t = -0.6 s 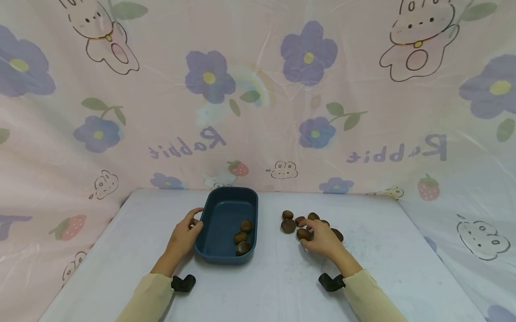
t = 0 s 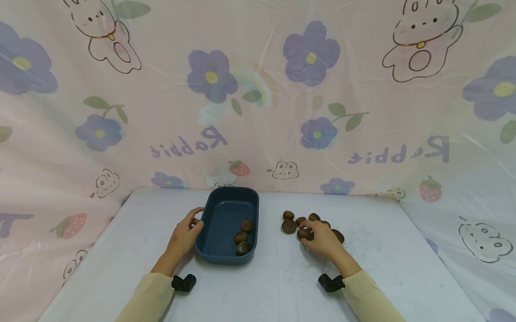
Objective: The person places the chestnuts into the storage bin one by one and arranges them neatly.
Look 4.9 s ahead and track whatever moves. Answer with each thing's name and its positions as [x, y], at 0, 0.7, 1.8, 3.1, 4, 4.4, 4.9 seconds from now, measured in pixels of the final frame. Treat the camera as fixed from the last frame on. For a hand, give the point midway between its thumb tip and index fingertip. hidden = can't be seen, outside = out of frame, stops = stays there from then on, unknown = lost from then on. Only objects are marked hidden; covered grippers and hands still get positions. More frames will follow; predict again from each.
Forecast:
brown chestnut: [304, 233] [303, 232] [283, 236] [272, 247] [269, 233] [262, 228] [253, 229]
right hand: [303, 236] [301, 235] [287, 230] [272, 250] [269, 236] [262, 231] [253, 231]

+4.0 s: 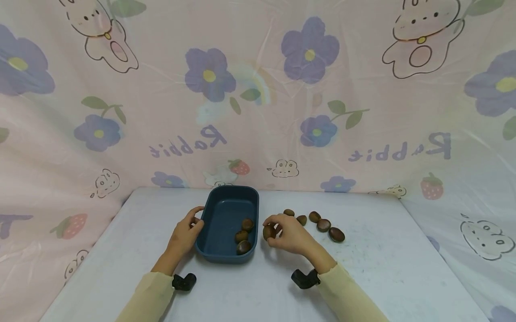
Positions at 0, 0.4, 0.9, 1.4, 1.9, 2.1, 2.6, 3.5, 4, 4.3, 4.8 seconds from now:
brown chestnut: [268, 233] [262, 227] [252, 228] [244, 230] [236, 232] [233, 232] [229, 231] [229, 234] [228, 238] [223, 236] [223, 236]
right hand: [269, 235] [262, 230] [252, 230] [243, 233] [235, 236] [233, 235] [227, 234] [227, 237] stops

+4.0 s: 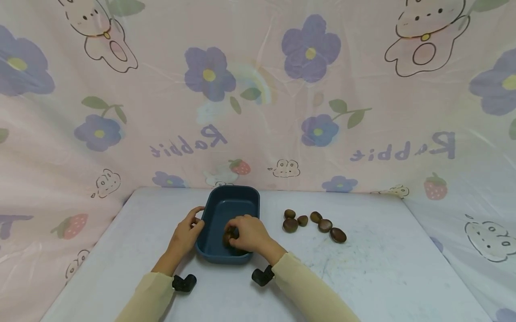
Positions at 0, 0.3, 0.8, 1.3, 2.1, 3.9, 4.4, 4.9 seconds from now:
right hand: [229, 238] [229, 238] [231, 237] [243, 232] [267, 224] [290, 226] stops

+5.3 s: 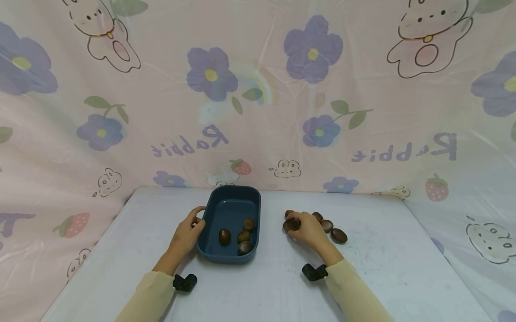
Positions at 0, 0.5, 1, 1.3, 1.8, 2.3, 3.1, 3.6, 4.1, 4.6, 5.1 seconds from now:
brown chestnut: [291, 224] [292, 224] [288, 221] [282, 220] [270, 221] [256, 226] [240, 232] [235, 235] [234, 238] stops
right hand: [290, 228] [290, 227] [286, 224] [281, 222] [268, 223] [254, 227] [237, 237] [232, 240] [231, 242] stops

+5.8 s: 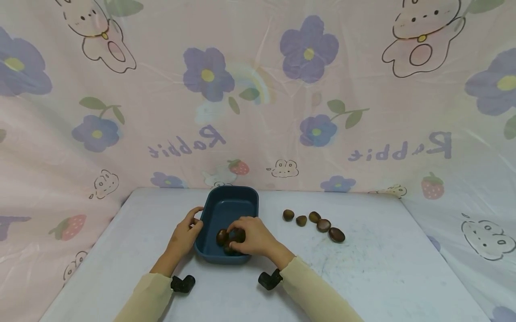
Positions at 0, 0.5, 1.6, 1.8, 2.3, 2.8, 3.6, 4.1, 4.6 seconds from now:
right hand: [230, 240] [237, 235] [264, 219] [270, 217] [287, 215] [304, 217] [327, 222] [338, 229] [339, 234]

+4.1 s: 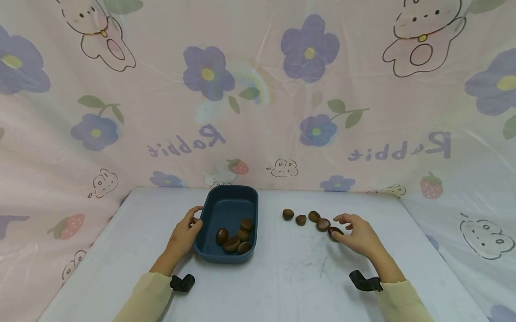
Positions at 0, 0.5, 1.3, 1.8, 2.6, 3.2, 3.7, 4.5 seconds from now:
oval dark brown chestnut: [336, 233] [336, 233] [336, 233] [336, 233] [335, 234] [334, 236] [329, 232] [317, 227]
right hand: [337, 228] [339, 233] [338, 235] [337, 236] [338, 237] [337, 236] [332, 232] [320, 227]

